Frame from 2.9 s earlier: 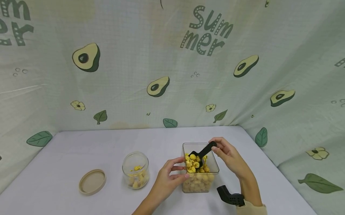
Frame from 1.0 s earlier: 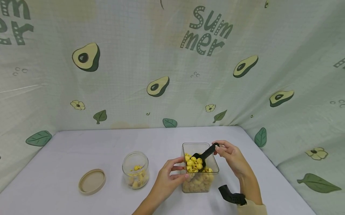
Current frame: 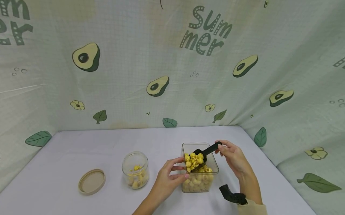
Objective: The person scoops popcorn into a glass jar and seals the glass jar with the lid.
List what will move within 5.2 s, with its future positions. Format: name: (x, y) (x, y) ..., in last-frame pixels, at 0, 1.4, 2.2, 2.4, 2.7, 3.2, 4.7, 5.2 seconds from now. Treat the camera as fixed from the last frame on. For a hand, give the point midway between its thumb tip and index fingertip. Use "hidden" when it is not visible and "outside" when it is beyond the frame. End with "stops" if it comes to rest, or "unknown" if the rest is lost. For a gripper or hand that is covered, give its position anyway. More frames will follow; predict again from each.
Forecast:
black plastic scoop: (204, 154) (206, 151) (206, 153) (208, 153) (209, 153) (210, 152) (209, 147) (205, 145)
left hand: (188, 169) (187, 168) (187, 168) (187, 168) (187, 168) (187, 168) (175, 171) (151, 171)
right hand: (219, 146) (226, 145) (226, 147) (229, 149) (231, 151) (233, 151) (233, 146) (230, 143)

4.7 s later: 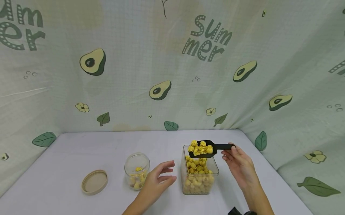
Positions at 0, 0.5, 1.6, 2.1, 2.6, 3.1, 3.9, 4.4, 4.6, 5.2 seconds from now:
black plastic scoop: (210, 149) (206, 146) (187, 142) (177, 144) (170, 145) (162, 148) (157, 150) (156, 151) (156, 151) (159, 146)
left hand: (177, 172) (154, 171) (127, 168) (129, 169) stops
right hand: (233, 147) (230, 145) (210, 139) (200, 140) (191, 140) (182, 142) (174, 142) (172, 141) (171, 141) (178, 138)

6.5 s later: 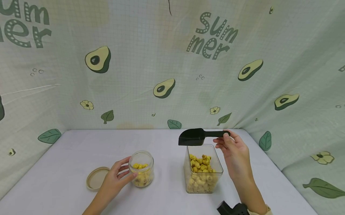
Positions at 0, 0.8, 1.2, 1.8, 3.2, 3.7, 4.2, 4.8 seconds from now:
black plastic scoop: (199, 136) (215, 137) (221, 139) (224, 138) (215, 151) (213, 154) (212, 162) (212, 163)
left hand: (134, 168) (133, 168) (133, 164) (158, 163) (193, 165) stops
right hand: (225, 133) (243, 137) (250, 138) (253, 136) (220, 137) (211, 141) (211, 147) (222, 149)

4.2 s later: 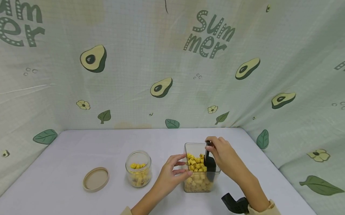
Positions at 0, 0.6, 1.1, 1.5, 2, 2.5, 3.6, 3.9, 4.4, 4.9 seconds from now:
black plastic scoop: (210, 162) (210, 162) (210, 163) (209, 164) (207, 164) (203, 166) (206, 161) (206, 160) stops
right hand: (208, 147) (220, 148) (225, 150) (219, 152) (220, 154) (214, 157) (227, 156) stops

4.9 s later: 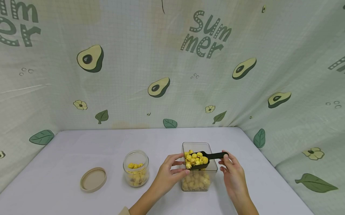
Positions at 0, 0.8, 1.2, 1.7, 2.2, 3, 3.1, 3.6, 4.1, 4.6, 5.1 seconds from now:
black plastic scoop: (206, 159) (208, 156) (209, 155) (208, 152) (208, 150) (200, 144) (197, 143) (182, 139) (170, 140) (160, 143) (156, 146)
right hand: (227, 155) (230, 154) (231, 153) (231, 150) (231, 149) (224, 142) (222, 141) (206, 134) (192, 134) (181, 134) (175, 136)

